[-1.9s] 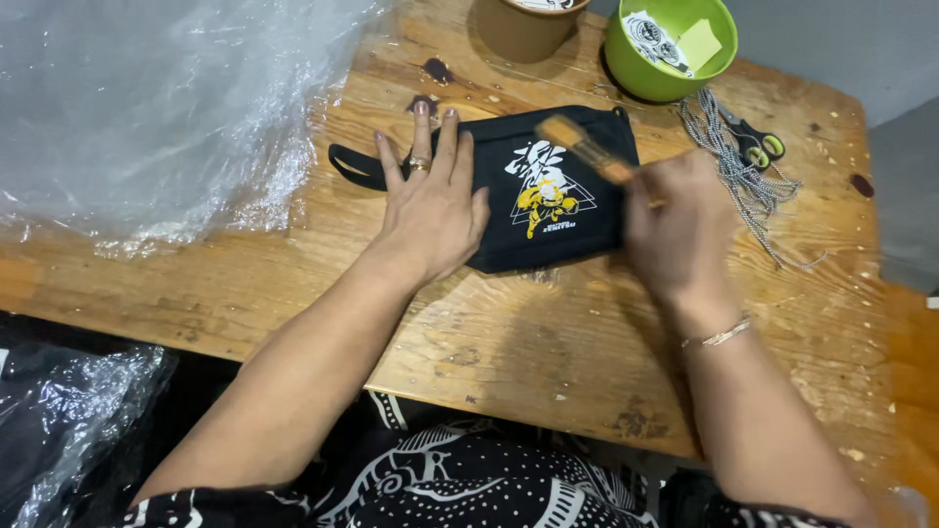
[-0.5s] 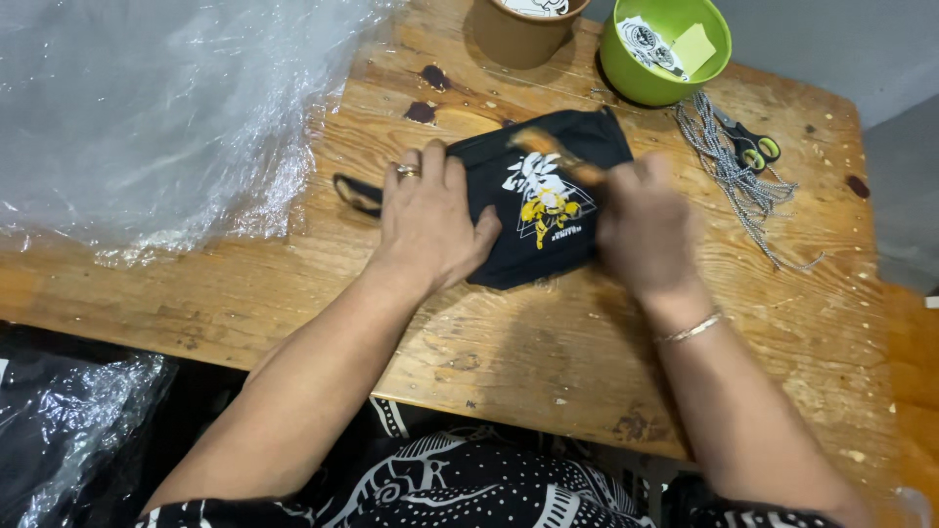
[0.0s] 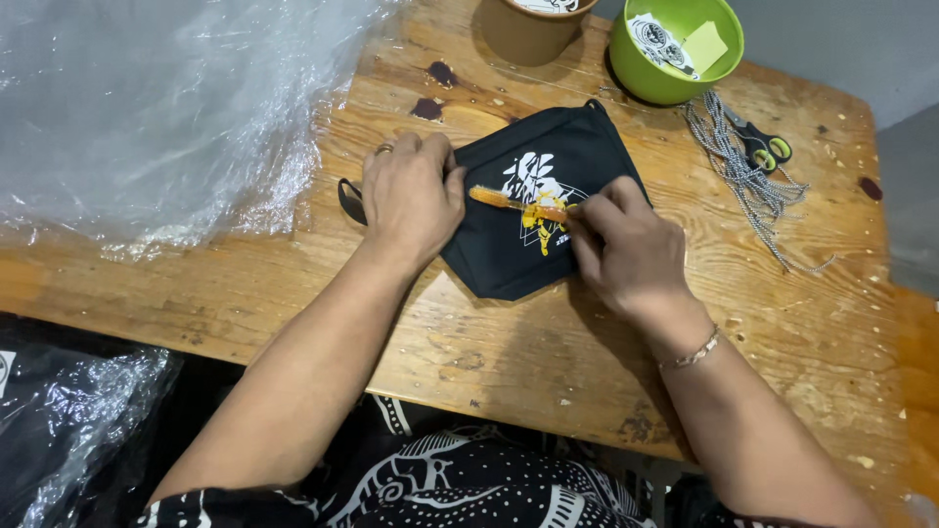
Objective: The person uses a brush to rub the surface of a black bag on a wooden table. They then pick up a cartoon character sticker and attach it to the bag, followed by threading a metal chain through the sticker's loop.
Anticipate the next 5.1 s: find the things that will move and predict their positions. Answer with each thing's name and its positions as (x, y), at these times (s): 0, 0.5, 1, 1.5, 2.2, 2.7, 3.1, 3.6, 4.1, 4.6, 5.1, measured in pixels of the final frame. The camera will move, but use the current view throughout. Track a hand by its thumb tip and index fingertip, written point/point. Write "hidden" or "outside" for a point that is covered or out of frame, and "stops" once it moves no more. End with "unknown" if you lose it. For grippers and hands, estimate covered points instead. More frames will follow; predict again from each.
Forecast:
black printed pouch with strap: (525, 202) (526, 207) (530, 209) (532, 209) (520, 202) (514, 181) (515, 183) (514, 193) (515, 187) (510, 197) (508, 205)
orange toothbrush: (558, 214) (535, 219) (539, 225) (596, 189) (635, 239) (651, 212) (686, 182) (636, 241) (619, 195) (606, 175) (578, 185)
left hand: (463, 177)/(445, 172) (447, 164)/(441, 162) (453, 165)/(449, 163) (495, 174)/(470, 167) (500, 202)/(488, 153) (518, 243)/(513, 182) (511, 246)/(509, 195) (503, 225)/(503, 202) (461, 167)/(429, 116) (445, 164)/(401, 131) (430, 158)/(414, 127)
right hand: (577, 220)/(575, 214) (548, 228)/(551, 227) (545, 233)/(548, 234) (605, 200)/(608, 193) (671, 236)/(652, 244) (663, 219)/(656, 215) (691, 185)/(691, 185) (652, 243)/(638, 244) (634, 196)/(627, 196) (622, 182)/(619, 178) (600, 190)/(603, 190)

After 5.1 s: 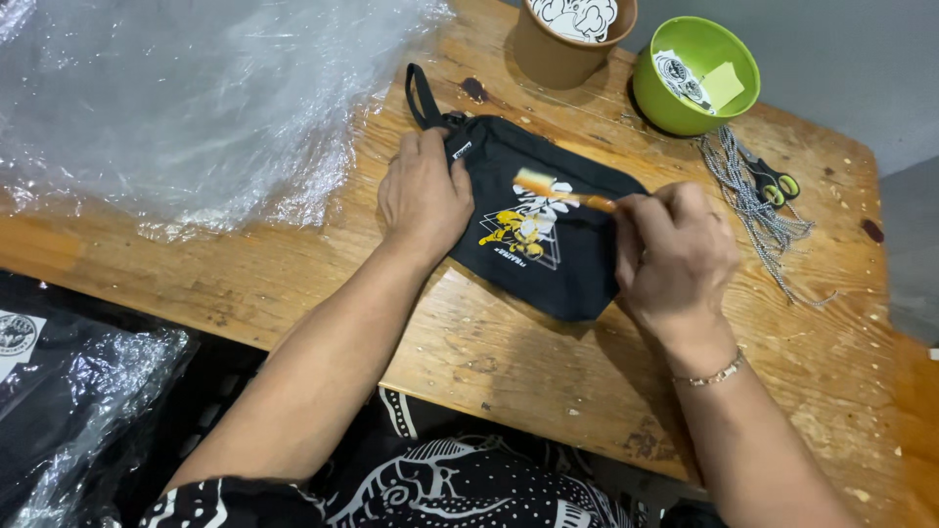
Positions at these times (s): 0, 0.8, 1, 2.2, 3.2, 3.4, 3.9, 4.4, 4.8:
black printed pouch with strap: (530, 219) (534, 225) (532, 226) (541, 231) (548, 237) (543, 236) (549, 236) (544, 232) (536, 230)
orange toothbrush: (602, 204) (559, 216) (579, 198) (559, 223) (631, 155) (624, 168) (609, 197) (616, 198) (700, 240)
left hand: (460, 167)/(446, 137) (458, 158)/(466, 142) (457, 160)/(467, 144) (473, 160)/(477, 152) (457, 169)/(454, 113) (458, 172)/(455, 114) (530, 202)/(517, 165) (525, 202)/(505, 161) (519, 199)/(489, 165)
right hand: (622, 210)/(625, 210) (575, 225)/(570, 222) (594, 210)/(598, 210) (574, 234)/(579, 231) (648, 170)/(661, 179) (623, 172)/(627, 185) (618, 203)/(622, 198) (631, 204)/(634, 199) (726, 245)/(721, 258)

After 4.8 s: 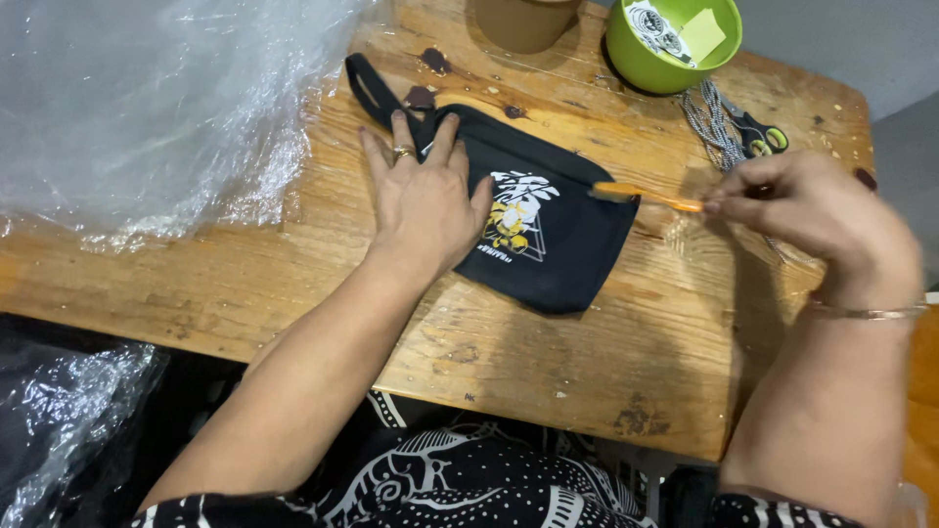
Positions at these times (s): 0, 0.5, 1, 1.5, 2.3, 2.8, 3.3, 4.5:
black printed pouch with strap: (512, 208) (502, 213) (499, 218) (496, 216) (495, 216) (496, 215) (499, 213) (487, 168)
orange toothbrush: (684, 205) (608, 185) (608, 190) (612, 196) (645, 200) (637, 201) (639, 199) (560, 246)
left hand: (491, 177)/(458, 143) (519, 202)/(504, 165) (523, 213)/(499, 136) (518, 216)/(495, 143) (524, 213)/(488, 120) (525, 214)/(489, 115) (525, 209)/(484, 121) (471, 125)/(472, 112)
right hand: (711, 209)/(707, 223) (625, 194)/(619, 180) (621, 197)/(620, 192) (636, 210)/(633, 196) (675, 212)/(669, 208) (660, 207)/(657, 214) (680, 212)/(660, 192) (585, 250)/(588, 251)

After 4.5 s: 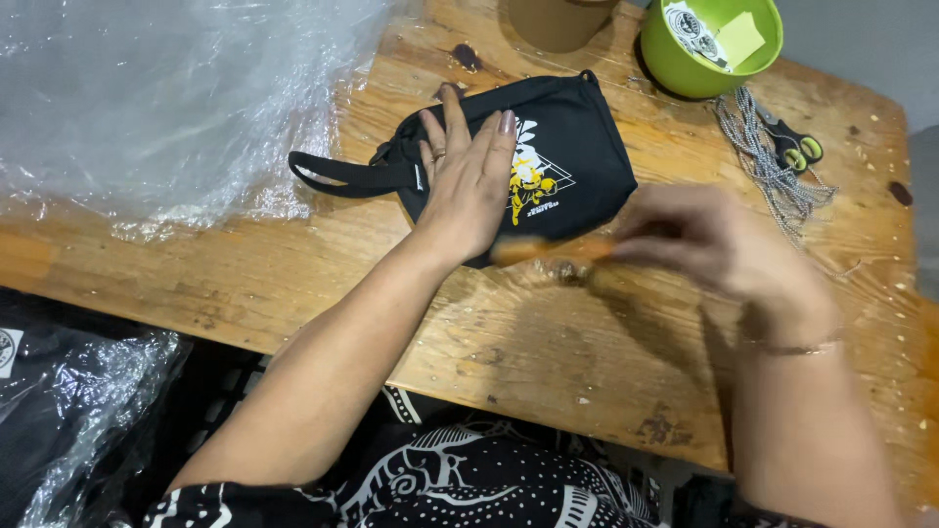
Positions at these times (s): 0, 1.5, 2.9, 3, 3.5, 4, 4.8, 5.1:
black printed pouch with strap: (516, 167) (504, 166) (545, 215) (547, 216) (558, 229) (555, 236) (577, 243) (581, 239)
orange toothbrush: (590, 249) (710, 177) (699, 172) (740, 158) (750, 204) (756, 220) (766, 250) (766, 250)
left hand: (505, 123)/(502, 110) (545, 169)/(511, 133) (530, 177)/(498, 136) (533, 179)/(499, 135) (513, 167)/(507, 127) (484, 166)/(473, 149) (479, 189)/(482, 156) (487, 170)/(489, 147)
right hand: (615, 255)/(618, 255) (710, 192)/(720, 187) (702, 181)/(703, 175) (738, 171)/(739, 175) (725, 217)/(732, 194) (650, 204)/(648, 179) (642, 169)/(636, 156) (646, 167)/(646, 156)

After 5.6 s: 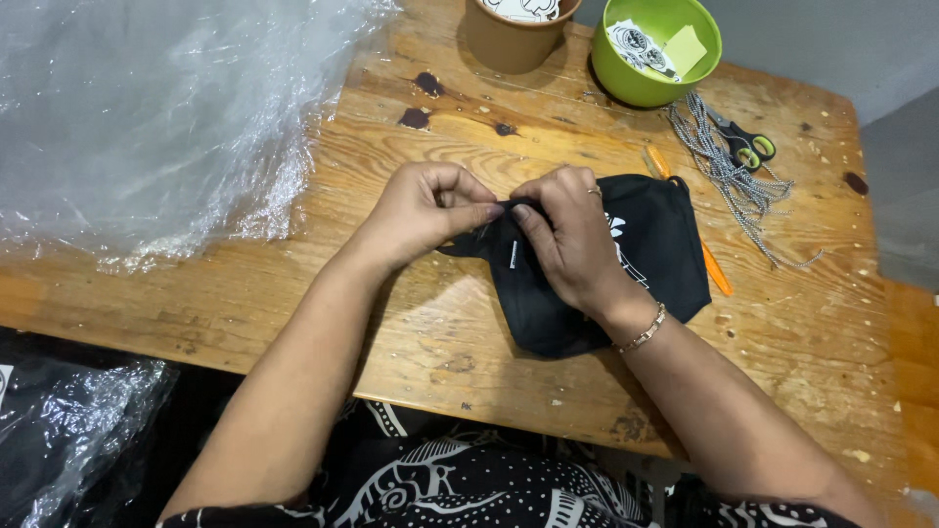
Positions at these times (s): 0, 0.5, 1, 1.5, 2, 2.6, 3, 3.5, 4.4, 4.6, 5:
black printed pouch with strap: (599, 264) (601, 264) (599, 264) (601, 264) (596, 263) (595, 264) (614, 269) stops
left hand: (493, 215)/(490, 199) (486, 218)/(488, 217) (485, 238)/(478, 235) (496, 225)/(492, 217) (488, 198)/(479, 214) (490, 170)/(479, 207) (518, 209)/(503, 189) (527, 223)/(514, 193) (513, 227)/(509, 209) (520, 230)/(515, 211) (524, 216)/(518, 207)
right hand: (517, 210)/(511, 190) (519, 200)/(513, 197) (508, 203)/(508, 202) (515, 201)/(512, 199) (503, 207)/(501, 204) (496, 205)/(509, 200) (516, 195)/(517, 193) (535, 181)/(539, 189) (514, 198)/(520, 202) (507, 201)/(513, 205) (529, 186)/(534, 196)

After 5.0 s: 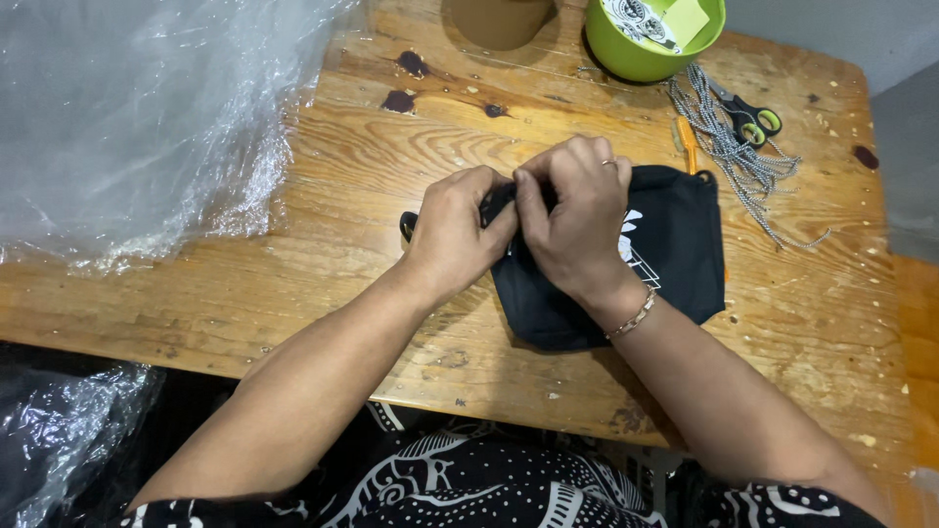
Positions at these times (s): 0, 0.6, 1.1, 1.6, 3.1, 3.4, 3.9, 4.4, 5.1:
black printed pouch with strap: (610, 257) (577, 257) (539, 236) (528, 235) (515, 226) (518, 224) stops
orange toothbrush: (691, 154) (691, 154) (691, 154) (691, 154) (687, 140) (556, 252) (549, 241) (580, 217) (698, 195)
left hand: (518, 203)/(511, 193) (491, 193)/(481, 180) (539, 209)/(510, 156) (529, 214)/(500, 155) (444, 142)/(446, 122) (469, 167)/(461, 134) (469, 171)/(462, 130) (475, 184)/(460, 132) (476, 186)/(460, 131)
right hand: (521, 171)/(527, 181) (532, 172)/(535, 163) (508, 231)/(512, 160) (515, 215)/(537, 147) (688, 152)/(697, 149) (572, 262)/(557, 244) (561, 239)/(556, 230) (602, 219)/(596, 206) (709, 202)/(712, 198)

